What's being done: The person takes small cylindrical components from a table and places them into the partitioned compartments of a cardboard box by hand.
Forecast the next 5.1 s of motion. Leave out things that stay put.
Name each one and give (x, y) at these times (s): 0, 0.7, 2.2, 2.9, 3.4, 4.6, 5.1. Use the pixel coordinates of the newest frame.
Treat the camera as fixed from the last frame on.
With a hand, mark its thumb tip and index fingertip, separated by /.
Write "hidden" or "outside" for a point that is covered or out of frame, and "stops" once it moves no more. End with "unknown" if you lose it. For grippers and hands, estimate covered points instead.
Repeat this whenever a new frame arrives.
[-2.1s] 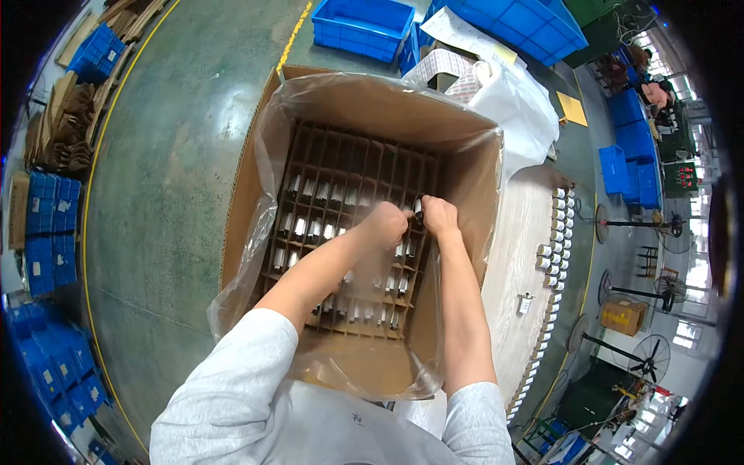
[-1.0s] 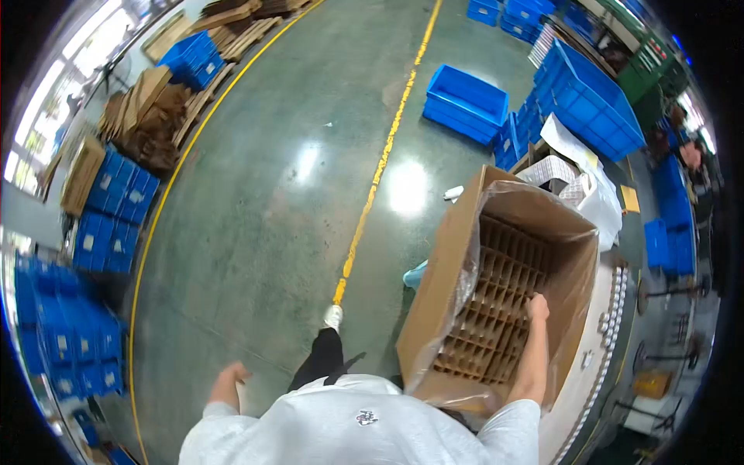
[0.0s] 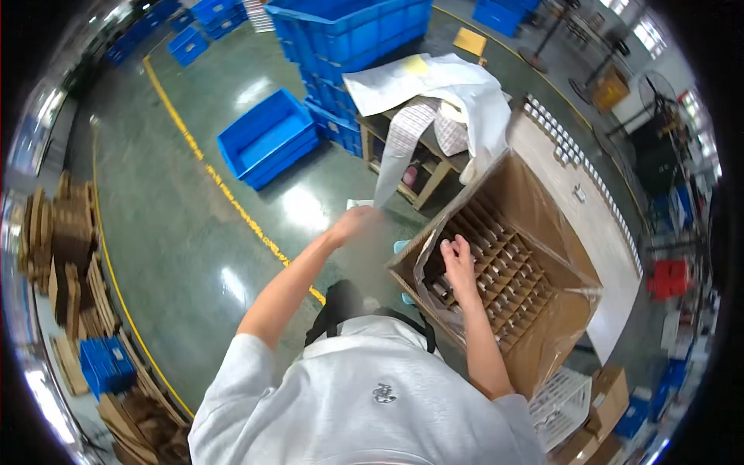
large cardboard box with dividers and plastic liner: (498, 273) (494, 286) (505, 332) (498, 374) (510, 370) stops
small silver cylindrical component: (579, 193) (579, 193) (579, 193) (579, 193) (579, 193) (565, 208) (569, 207)
left hand: (379, 215)/(381, 221) (484, 202)/(471, 207) (527, 272)/(520, 271) (519, 319)/(505, 321) (550, 149)/(548, 140) (557, 179)/(566, 182) (546, 175)/(546, 168)
right hand: (445, 243)/(458, 236) (403, 259)/(409, 264) (494, 353)/(491, 370) (480, 423)/(480, 428) (604, 296)/(613, 295) (551, 188)/(560, 188) (574, 196)/(574, 191)

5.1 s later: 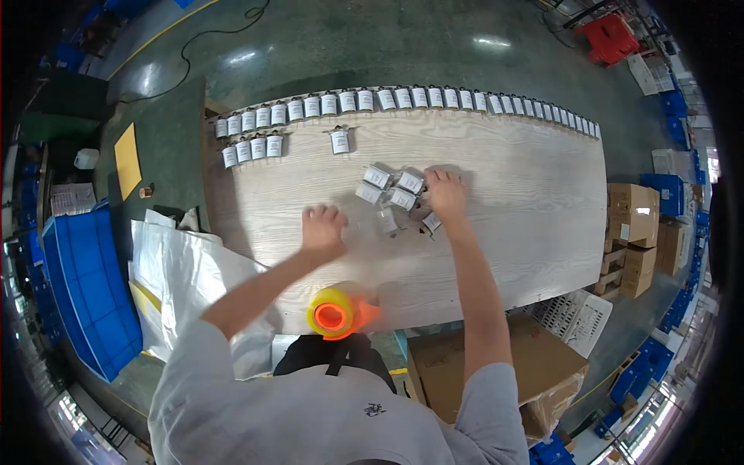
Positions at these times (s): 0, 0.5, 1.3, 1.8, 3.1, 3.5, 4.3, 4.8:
small silver cylindrical component: (387, 219) (367, 231) (474, 418) hidden hidden hidden hidden hidden
small silver cylindrical component: hidden (494, 214) (489, 434) (488, 432) hidden hidden hidden hidden
small silver cylindrical component: (402, 199) (402, 199) (402, 199) (402, 199) (402, 199) (402, 199) (391, 217) (517, 440)
small silver cylindrical component: (431, 222) (431, 222) (431, 222) (431, 222) (431, 222) (431, 222) (448, 232) (549, 435)
left hand: (355, 233)/(345, 222) (358, 234)/(357, 231) (471, 423)/(470, 420) (457, 406)/(457, 403) (424, 398)/(423, 392) (438, 309)/(431, 301) (392, 243)/(389, 237) (504, 440)/(509, 443)
right hand: (436, 186)/(430, 172) (500, 236)/(501, 233) (490, 440)/(490, 437) (487, 438)/(487, 435) (446, 395)/(445, 394) (508, 412)/(507, 408) (446, 249)/(453, 246) (538, 441)/(541, 440)

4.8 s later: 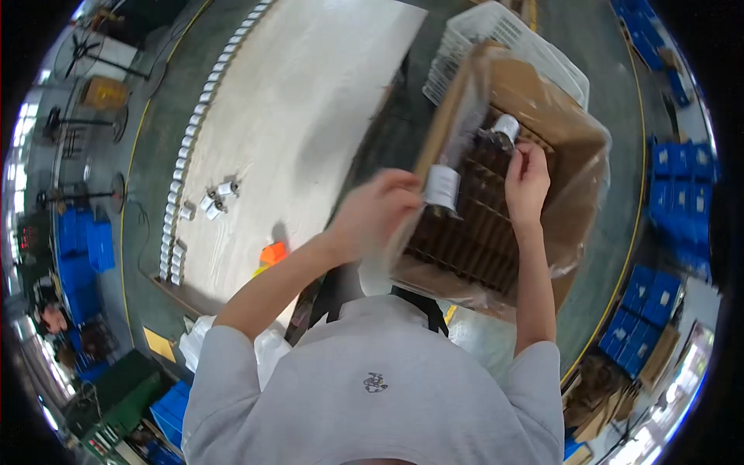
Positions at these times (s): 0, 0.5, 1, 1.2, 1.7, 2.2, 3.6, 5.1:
small silver cylindrical component: (441, 188) (454, 238) (452, 236) hidden hidden hidden hidden hidden
small silver cylindrical component: (503, 130) (526, 227) (520, 227) (514, 228) (462, 245) hidden hidden hidden
small silver cylindrical component: (213, 212) (213, 212) (213, 212) (213, 212) (213, 212) (213, 212) (224, 193) hidden
small silver cylindrical component: (227, 188) (227, 188) (227, 188) (227, 188) (227, 188) (227, 188) (288, 113) (505, 241)
left hand: (400, 211)/(406, 205) (443, 244)/(443, 239) (440, 246)/(438, 242) (438, 248)/(434, 247) (427, 263)/(424, 259) (452, 268)/(446, 262) (231, 208)/(230, 205) (456, 266)/(454, 264)
right hand: (515, 152)/(517, 147) (531, 236)/(533, 233) (524, 236)/(527, 232) (518, 237)/(522, 233) (471, 247)/(470, 244) (445, 250)/(446, 250) (313, 121)/(313, 115) (512, 247)/(513, 244)

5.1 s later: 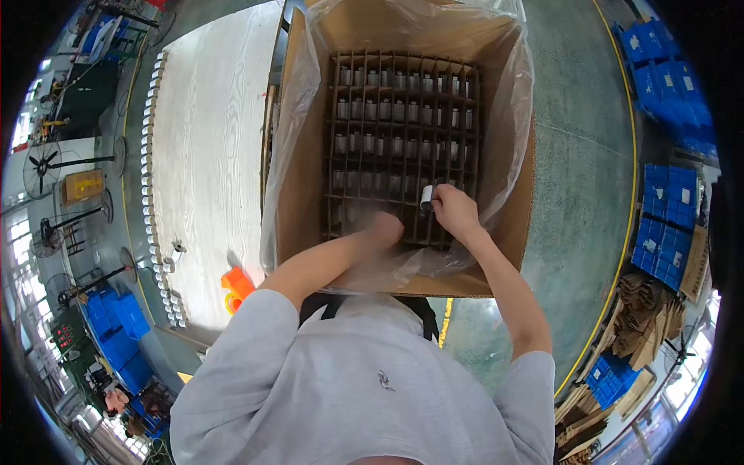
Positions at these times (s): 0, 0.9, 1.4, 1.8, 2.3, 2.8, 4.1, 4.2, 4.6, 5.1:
small silver cylindrical component: (177, 253) (177, 253) (177, 253) (177, 253) (171, 243) (288, 89) (463, 218) (460, 209) (444, 211) (432, 236)
small silver cylindrical component: (169, 266) (169, 266) (169, 266) (169, 266) (174, 265) (161, 232) hidden hidden hidden hidden
left hand: (394, 239)/(391, 237) (364, 254)/(362, 250) (179, 266)/(176, 266) (168, 268)/(170, 271) (175, 275)/(174, 271) (161, 240)/(162, 238) (426, 238)/(425, 239) (424, 241)/(424, 242) (424, 245)/(425, 237) (412, 248)/(415, 239)
right hand: (436, 202)/(438, 198) (410, 229)/(412, 230) (203, 160)/(200, 155) (171, 239)/(165, 240) (175, 239)/(174, 238) (305, 111)/(308, 108) (472, 224)/(474, 221) (468, 216)/(471, 214) (455, 216)/(454, 211) (442, 229)/(442, 228)

